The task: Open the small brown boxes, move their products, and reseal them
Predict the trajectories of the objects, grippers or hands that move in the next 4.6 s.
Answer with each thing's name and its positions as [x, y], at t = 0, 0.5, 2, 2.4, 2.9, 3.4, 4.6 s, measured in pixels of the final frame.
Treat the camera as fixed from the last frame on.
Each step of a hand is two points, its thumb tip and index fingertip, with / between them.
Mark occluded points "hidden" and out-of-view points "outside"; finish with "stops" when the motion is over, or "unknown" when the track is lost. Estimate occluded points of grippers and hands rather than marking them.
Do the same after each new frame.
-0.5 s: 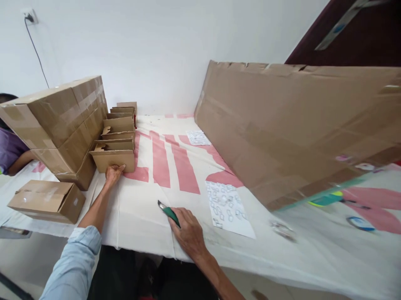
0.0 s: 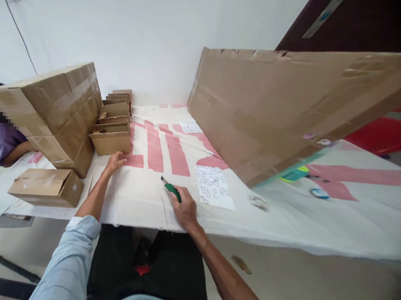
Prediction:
green utility knife: [172, 190] [162, 202] [181, 232] stops
taped small brown box: [46, 187] [46, 187] [94, 212] [109, 213] [123, 217] [129, 217] [109, 234]
left hand: [126, 159]/[124, 154] [124, 194]/[125, 189] [114, 218]/[118, 180] [84, 219]/[83, 179] [101, 238]/[94, 198] [115, 251]/[97, 203] [135, 240]/[117, 208]
right hand: [173, 193]/[170, 188] [169, 197]/[164, 197] [145, 207]/[146, 190] [139, 209]/[140, 189] [158, 201]/[152, 187] [165, 196]/[157, 186] [116, 226]/[113, 224]

